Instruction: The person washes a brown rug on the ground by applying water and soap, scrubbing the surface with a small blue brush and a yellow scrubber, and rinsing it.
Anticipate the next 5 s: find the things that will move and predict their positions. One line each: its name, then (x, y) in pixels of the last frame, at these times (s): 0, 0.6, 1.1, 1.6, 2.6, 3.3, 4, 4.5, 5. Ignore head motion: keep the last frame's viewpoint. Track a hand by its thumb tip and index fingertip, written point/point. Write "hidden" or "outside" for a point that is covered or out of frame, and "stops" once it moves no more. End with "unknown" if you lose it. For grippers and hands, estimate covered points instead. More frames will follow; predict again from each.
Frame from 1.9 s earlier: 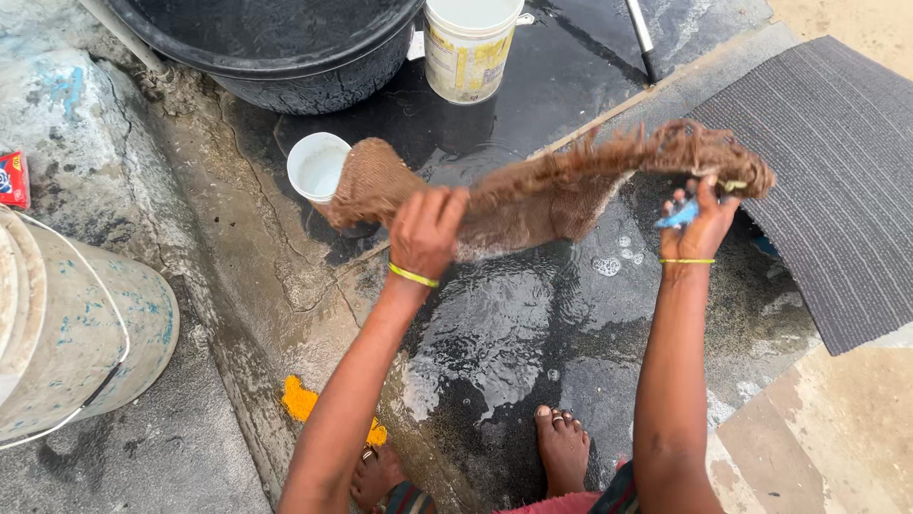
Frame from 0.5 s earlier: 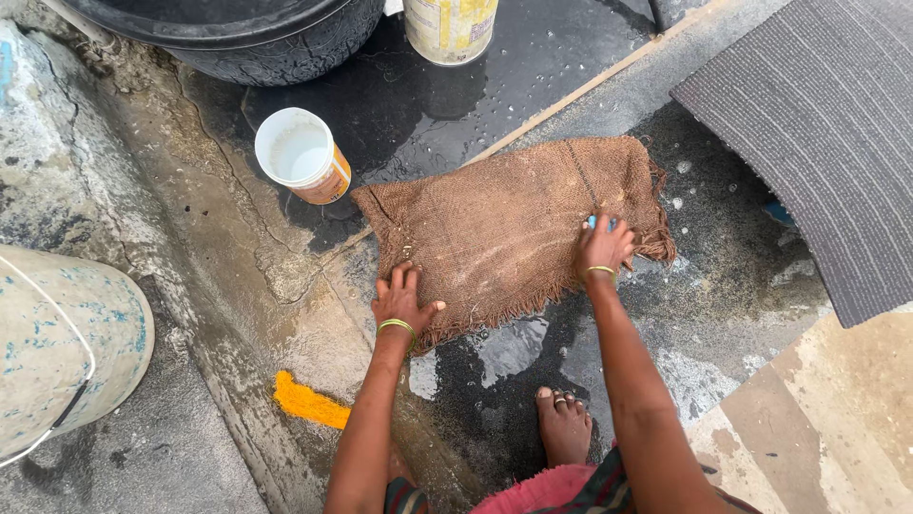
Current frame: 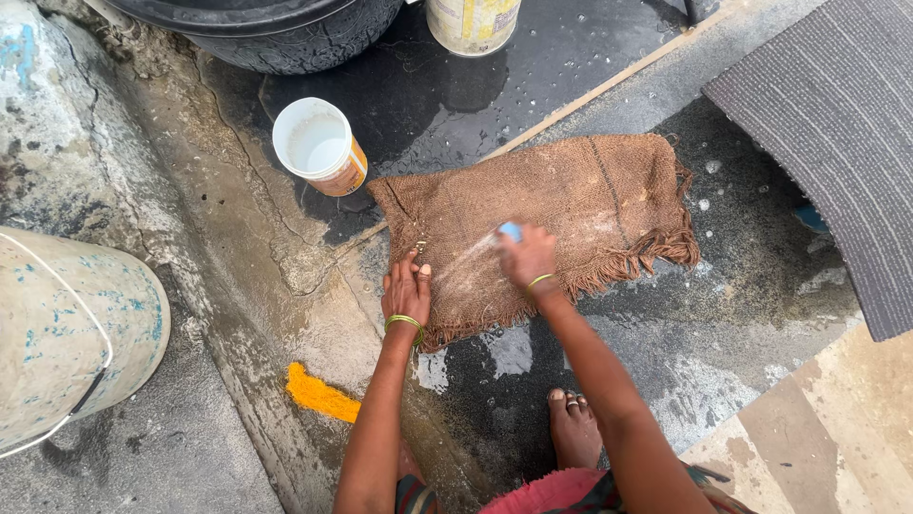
brown woven rug: (531, 231) (532, 231) (564, 225) (539, 272) (572, 281) (580, 300) (597, 285) (612, 286) (534, 224)
small blue soap bar: (511, 233) (437, 264) (641, 225) (624, 192) (634, 182) hidden hidden hidden (603, 200)
left hand: (426, 270)/(412, 254) (410, 227)/(386, 229) (481, 286)/(505, 261) (534, 395)/(536, 349) (549, 385)/(554, 377) (583, 459)/(590, 430) (569, 351)/(590, 343) (535, 324)/(552, 313) (441, 233)/(425, 211)
right hand: (501, 246)/(500, 241) (439, 275)/(428, 268) (621, 235)/(639, 214) (599, 193)/(610, 176) (629, 197)/(622, 179) (571, 255)/(575, 245) (680, 262)/(684, 262) (646, 195)/(652, 203) (596, 210)/(603, 186)

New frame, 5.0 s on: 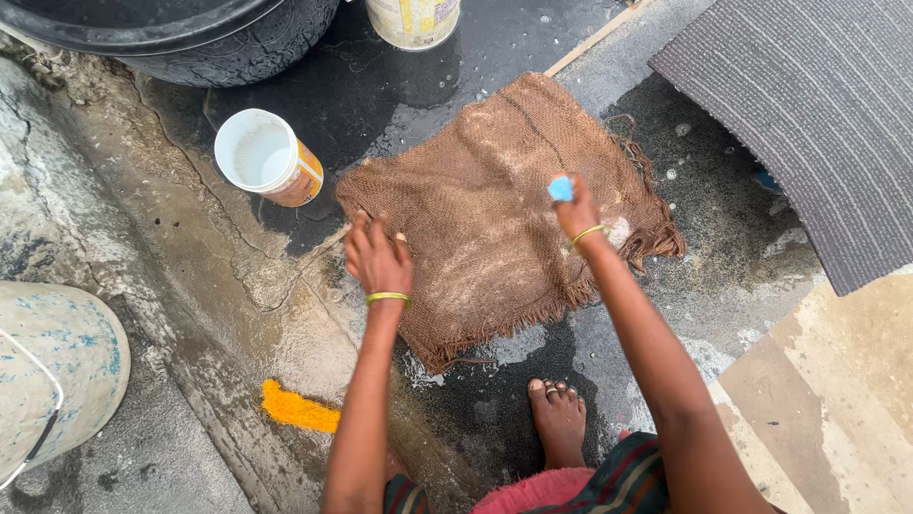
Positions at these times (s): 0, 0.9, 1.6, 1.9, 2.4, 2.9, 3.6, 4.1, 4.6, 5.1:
small blue soap bar: (561, 190) (417, 272) (431, 365) (487, 341) (461, 352) (508, 297) (579, 260) (601, 251) (496, 309) (581, 235)
left hand: (401, 238)/(383, 218) (372, 291)/(355, 274) (389, 287)/(380, 273) (388, 286)/(379, 272) (440, 308)/(442, 286) (477, 357)/(472, 326) (476, 348)/(465, 345) (472, 348)/(464, 344) (470, 348)/(461, 346) (487, 351)/(473, 340)
right hand: (555, 201)/(560, 176) (420, 286)/(410, 274) (435, 381)/(423, 376) (508, 356)/(489, 366) (480, 370)/(454, 358) (504, 314)/(498, 290) (577, 269)/(573, 259) (590, 275)/(588, 260) (501, 307)/(495, 294) (576, 241)/(585, 222)

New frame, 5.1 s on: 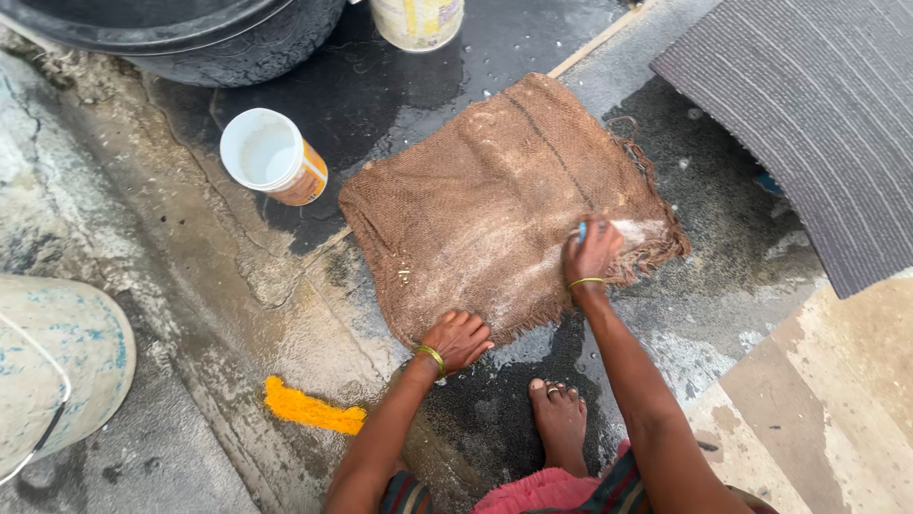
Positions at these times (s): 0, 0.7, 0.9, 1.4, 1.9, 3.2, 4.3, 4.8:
small blue soap bar: (583, 230) (458, 225) (381, 278) (364, 237) (425, 207) (418, 164) stops
left hand: (491, 346)/(477, 335) (479, 357)/(472, 353) (428, 322)/(423, 322) (393, 304)/(383, 286) (372, 233)/(359, 218) (339, 292)/(336, 255) (342, 288)/(341, 251) (359, 278)/(345, 254)
right hand: (578, 235)/(587, 217) (456, 239)/(457, 211) (382, 289)/(360, 273) (361, 244)/(350, 218) (399, 200)/(410, 191) (355, 271)/(344, 237) (490, 218)/(517, 185) (476, 218)/(508, 192)

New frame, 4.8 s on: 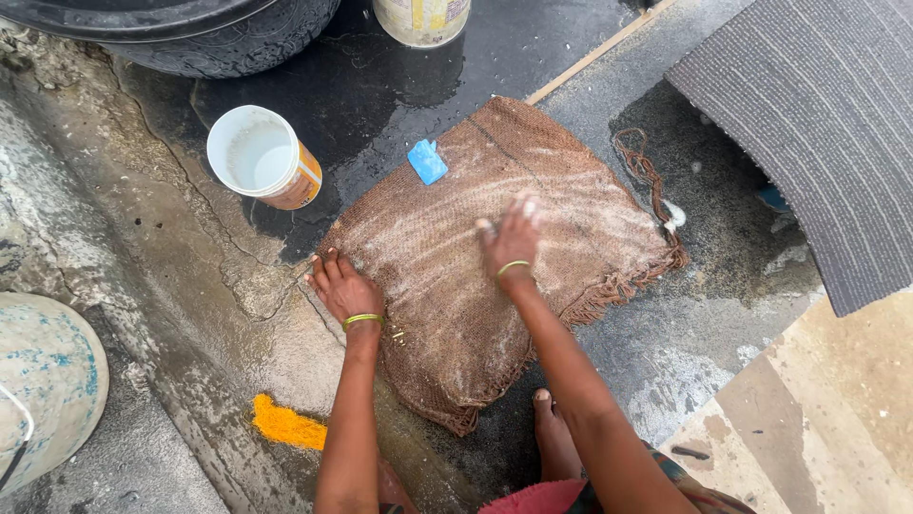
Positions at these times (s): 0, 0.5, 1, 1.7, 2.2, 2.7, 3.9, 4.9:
small blue soap bar: (427, 161) (427, 161) (427, 161) (385, 184) (228, 290) stops
left hand: (356, 282)/(341, 257) (374, 256)/(364, 225) (378, 251)/(368, 223) (381, 255)/(369, 226) (381, 260)/(366, 236) (377, 255)/(358, 227) (365, 264)/(349, 236) (379, 287)/(370, 269)
right hand: (482, 222)/(515, 195) (494, 190)/(516, 149) (425, 112)/(445, 80) (387, 195)/(382, 163) (328, 231)/(316, 204) (430, 140)/(463, 106) (596, 192)/(642, 192) (417, 315)/(425, 268)

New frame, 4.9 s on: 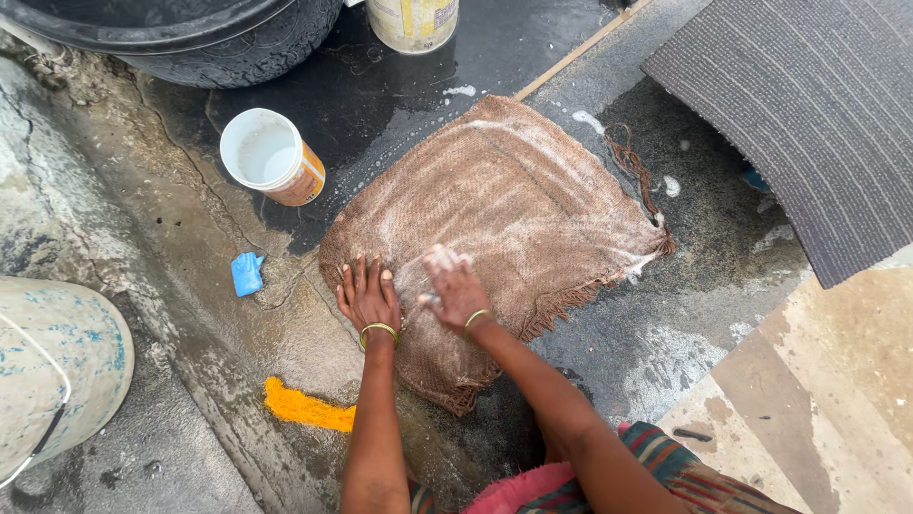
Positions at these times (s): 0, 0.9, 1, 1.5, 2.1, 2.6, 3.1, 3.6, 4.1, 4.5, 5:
left hand: (385, 274)/(377, 259) (379, 286)/(356, 266) (379, 287)/(358, 267) (385, 287)/(359, 271) (342, 261)/(340, 248) (385, 282)/(371, 263) (386, 277)/(373, 259) (376, 279)/(368, 263) (379, 275)/(368, 261) (379, 279)/(368, 263) (385, 281)/(373, 261)
right hand: (421, 300)/(428, 255) (376, 287)/(359, 246) (384, 263)/(376, 228) (389, 206)/(408, 168) (392, 372)/(373, 349) (461, 382)/(458, 335) (534, 247)/(567, 224) (437, 273)/(439, 233) (558, 224)/(596, 212) (420, 281)/(416, 240) (574, 205)/(614, 198)

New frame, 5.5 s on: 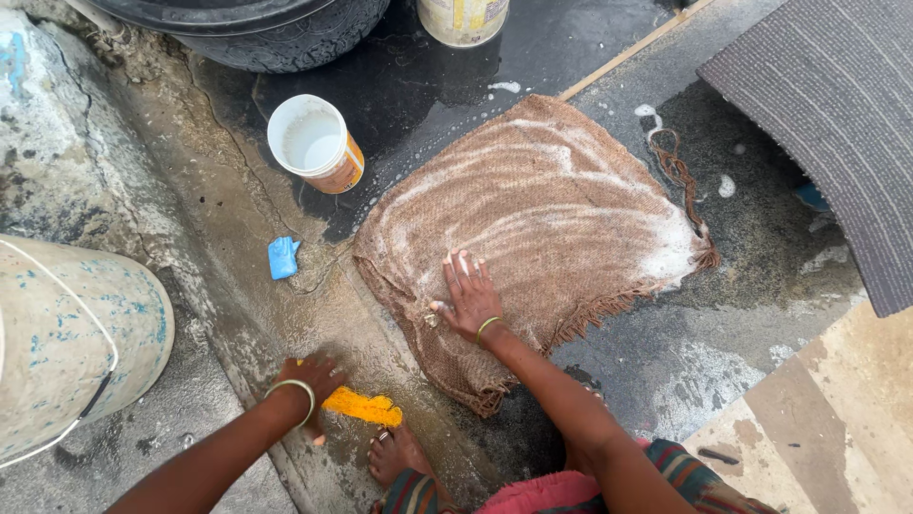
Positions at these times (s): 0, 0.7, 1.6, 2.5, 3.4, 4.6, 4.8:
yellow mesh scrubber: (354, 404) (482, 201) (489, 319) (442, 236) (416, 215) (383, 213) (409, 236)
left hand: (320, 431)/(340, 375) (465, 270)/(470, 240) (463, 312)/(458, 285) (426, 249)/(421, 239) (395, 231)/(393, 211) (362, 227)/(358, 214) (388, 243)/(383, 231)
right hand: (438, 300)/(449, 258) (483, 228)/(490, 208) (491, 323)/(474, 317) (444, 250)/(433, 227) (413, 217)/(403, 207) (384, 212)/(369, 203) (415, 236)/(394, 229)

